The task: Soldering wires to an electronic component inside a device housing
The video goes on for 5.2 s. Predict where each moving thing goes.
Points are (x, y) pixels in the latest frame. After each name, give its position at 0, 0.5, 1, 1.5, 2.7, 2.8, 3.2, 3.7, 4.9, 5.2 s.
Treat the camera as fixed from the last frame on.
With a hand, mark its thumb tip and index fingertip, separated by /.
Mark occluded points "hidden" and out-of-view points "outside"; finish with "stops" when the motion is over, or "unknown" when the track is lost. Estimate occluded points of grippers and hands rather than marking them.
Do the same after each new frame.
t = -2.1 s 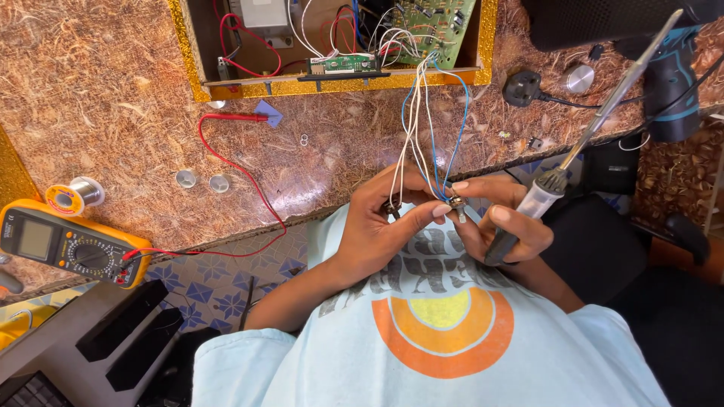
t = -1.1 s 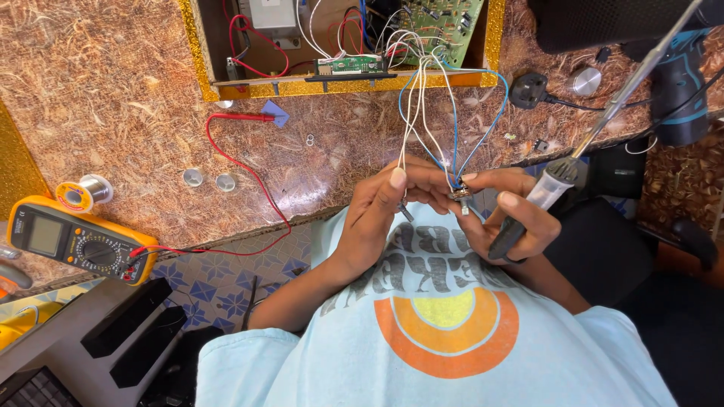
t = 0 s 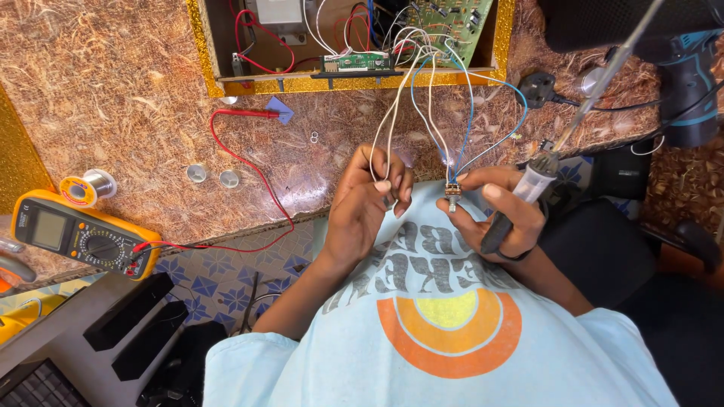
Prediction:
soldering iron: (543, 165) (522, 167) (515, 156) (548, 216) (470, 252) (470, 251) (467, 250) (465, 248) (512, 165) (497, 140)
potentiometer with blue and white wires: (452, 193) (441, 193) (441, 189) (427, 179) (413, 166) (413, 165) (412, 165) (411, 165) (424, 171) (425, 172)
small dark potentiometer: (388, 197) (392, 200) (396, 203) (388, 194) (378, 189) (377, 189) (378, 188) (377, 185) hidden hidden
loose-ended white wire: (382, 127) (402, 138) (397, 135) (385, 128) (375, 125) (375, 125) (375, 125) (373, 122) (373, 128) (376, 128)
left hand: (389, 185)/(386, 170) (407, 195)/(412, 179) (400, 186)/(405, 187) (388, 177)/(386, 186) (382, 170)/(380, 179) (381, 169)/(380, 177) (383, 167)/(377, 178) (381, 164)/(379, 173) (392, 173)/(398, 174) (392, 177)/(396, 177)
right hand: (443, 204)/(481, 190) (438, 203)/(469, 190) (433, 203)/(463, 179) (593, 299)/(607, 250) (498, 299)/(490, 278) (497, 301)/(489, 277) (496, 299)/(486, 277) (494, 299)/(479, 278) (423, 199)/(451, 185) (416, 189)/(444, 170)

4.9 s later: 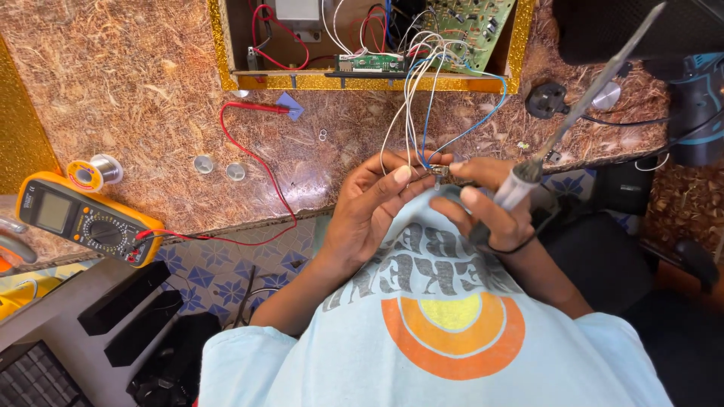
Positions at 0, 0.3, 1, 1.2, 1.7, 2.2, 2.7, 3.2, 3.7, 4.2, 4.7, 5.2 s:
soldering iron: (528, 172) (515, 145) (540, 154) (552, 154) (553, 153) (553, 153) (563, 155) (554, 156) (552, 154) (540, 161) (538, 165) (534, 166)
potentiometer with blue and white wires: (439, 173) (439, 174) (460, 184) (466, 185) (466, 185) (468, 185) (475, 184) (465, 186) (472, 181) (471, 178) (466, 182) (461, 183)
loose-ended white wire: (391, 127) (393, 127) (417, 120) (416, 115) (422, 114) (421, 108) (396, 107) (420, 133) (417, 127) stops
left hand: (408, 172)/(413, 174) (406, 176)/(410, 178) (418, 156)/(414, 138) (414, 155)/(390, 105) (402, 143)/(415, 116) (399, 144)/(411, 132) (372, 156)/(374, 145) (435, 205)/(436, 192) (443, 188)/(441, 174) (451, 183)/(444, 174) stops
right hand: (435, 201)/(466, 188) (430, 191)/(460, 173) (453, 202)/(488, 184) (458, 201)/(497, 185) (459, 202)/(497, 182) (460, 204)/(499, 184) (465, 198)/(505, 181) (462, 199)/(494, 181) (466, 190)/(494, 179) (465, 189)/(485, 182) (452, 195)/(483, 185) (447, 197)/(479, 187)

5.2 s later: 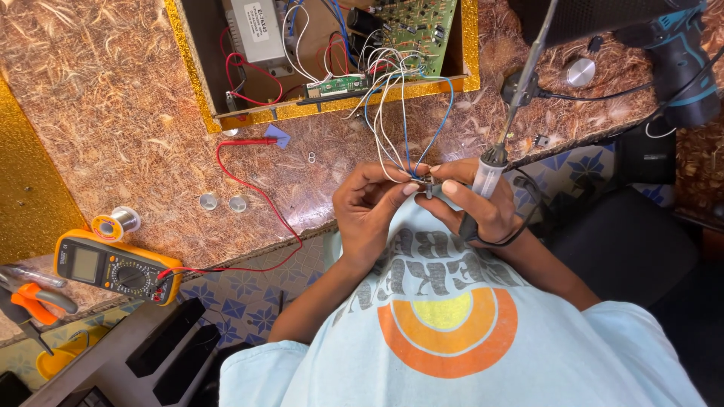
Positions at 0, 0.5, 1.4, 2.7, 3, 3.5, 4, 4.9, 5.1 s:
soldering iron: (494, 156) (495, 152) (493, 151) (488, 142) (487, 144) (524, 149) (452, 136) (476, 93) (532, 48)
potentiometer with blue and white wires: (429, 183) (428, 186) (425, 189) (424, 179) (425, 182) (459, 186) (409, 192) (419, 160) (457, 126)
loose-ended white wire: (377, 136) (393, 135) (398, 134) (380, 139) (376, 139) (394, 170) (331, 184) (321, 169) (317, 155)
left hand: (419, 185)/(409, 178) (428, 188)/(412, 190) (427, 187)/(416, 191) (407, 175)/(417, 170) (412, 180)/(415, 175) (427, 197)/(437, 192) (383, 205)/(375, 200) (374, 200)/(383, 180) (371, 185)/(384, 164)
right hand: (421, 198)/(443, 184) (419, 195)/(444, 181) (418, 200)/(441, 181) (424, 190)/(437, 166) (423, 192)/(435, 170) (451, 198)/(471, 182) (407, 200)/(418, 170) (401, 175)/(429, 144) (506, 119)/(479, 102)

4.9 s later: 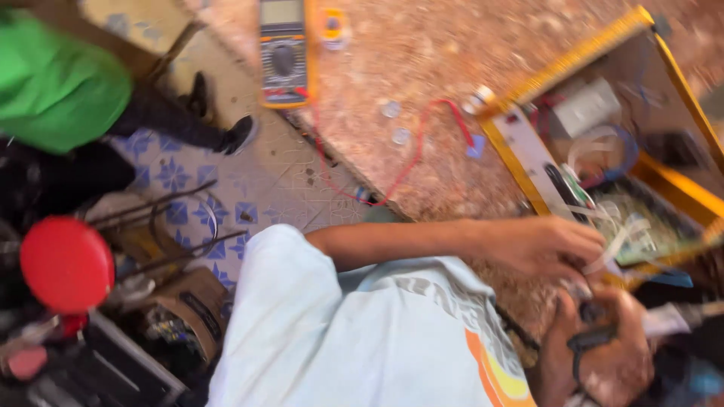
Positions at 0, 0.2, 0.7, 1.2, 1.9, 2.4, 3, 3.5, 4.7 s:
soldering iron: (688, 317) (663, 319) (673, 317) (671, 325) (670, 324) (673, 322) (682, 322) (671, 309) (659, 317)
potentiometer with blue and white wires: (579, 291) (562, 290) (596, 291) (597, 291) (604, 290) (613, 291) (608, 284) (594, 276) (594, 283)
orange solder spool: (333, 27) (333, 27) (333, 27) (333, 27) (333, 27) (333, 27) (333, 27) (333, 27) (535, 247)
loose-ended white wire: (617, 243) (609, 242) (593, 242) (587, 233) (556, 217) (558, 219) (538, 201) (559, 199) (559, 199)
left hand: (586, 287)/(585, 281) (596, 279)/(605, 277) (606, 286)/(612, 285) (602, 281)/(612, 284) (564, 271)/(563, 258) (575, 279)/(570, 266) (532, 222)/(529, 225) (344, 56)/(357, 13) (559, 289)/(547, 262)
right hand: (562, 283)/(591, 291) (597, 326)/(591, 298) (576, 285)/(625, 294) (574, 290)/(623, 300) (578, 290)/(629, 305) (594, 292)/(629, 301) (590, 284)/(635, 300) (576, 283)/(630, 299) (574, 284)/(620, 298)

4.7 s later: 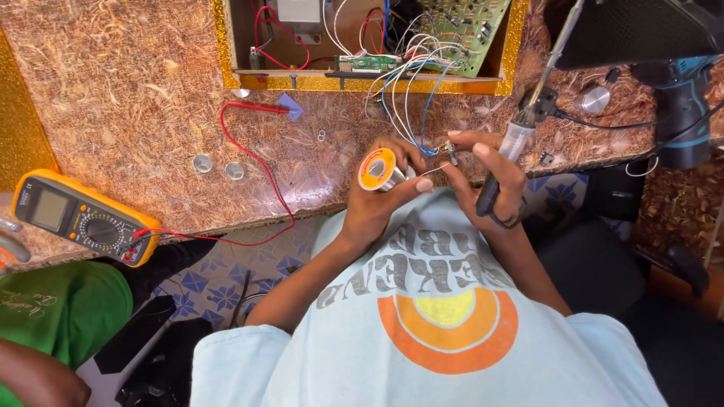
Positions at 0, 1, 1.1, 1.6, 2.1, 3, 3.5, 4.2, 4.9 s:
soldering iron: (524, 120) (520, 118) (533, 126) (502, 143) (599, 166) (536, 205) (530, 205) (526, 207) (549, 207)
potentiometer with blue and white wires: (449, 149) (447, 149) (447, 148) (443, 150) (439, 152) (434, 149) stops
orange solder spool: (381, 171) (377, 163) (378, 165) (389, 177) (384, 181) stops
left hand: (432, 184)/(405, 170) (421, 166)/(405, 166) (425, 167)/(409, 168) (446, 188)/(433, 176) (428, 177)/(416, 181) stops
right hand: (441, 163)/(474, 145) (444, 164)/(474, 146) (447, 164)/(479, 148) (438, 171)/(451, 171) (585, 265)/(617, 193) (561, 215)/(562, 214) (552, 218)/(555, 213) (548, 223)/(554, 219) (583, 230)/(596, 222)

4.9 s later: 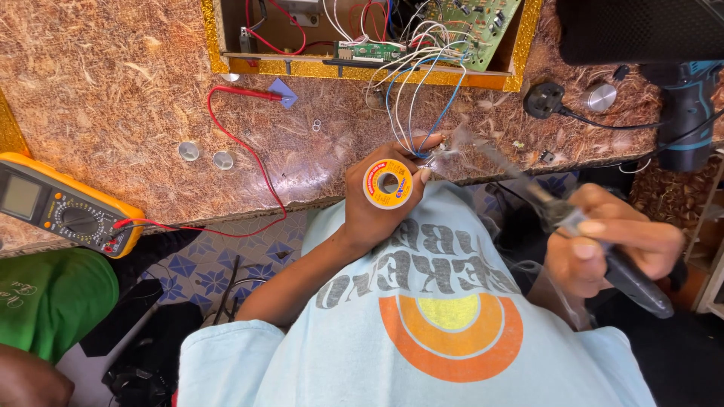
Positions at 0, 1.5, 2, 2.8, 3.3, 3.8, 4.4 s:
soldering iron: (557, 213) (579, 169) (590, 166) (556, 167) (561, 163) (552, 161) (559, 152)
potentiometer with blue and white wires: (439, 148) (502, 180) (510, 180) (487, 180) stops
orange solder spool: (388, 183) (351, 147) (345, 134) stops
loose-ended white wire: (386, 69) (386, 69) (386, 69) (426, 125) (436, 126) (442, 123) (444, 120)
left hand: (430, 172)/(416, 178) (374, 142)/(359, 132) (376, 126)/(350, 104) (436, 197)/(448, 174) (450, 202)/(441, 191) (469, 200)/(460, 187) (489, 197)/(477, 181)
right hand: (592, 239)/(605, 231) (513, 193)/(575, 190) (518, 193)/(588, 188) (488, 193)/(550, 180) (492, 188)/(551, 177) (484, 184)/(537, 175) (497, 180)/(550, 165)

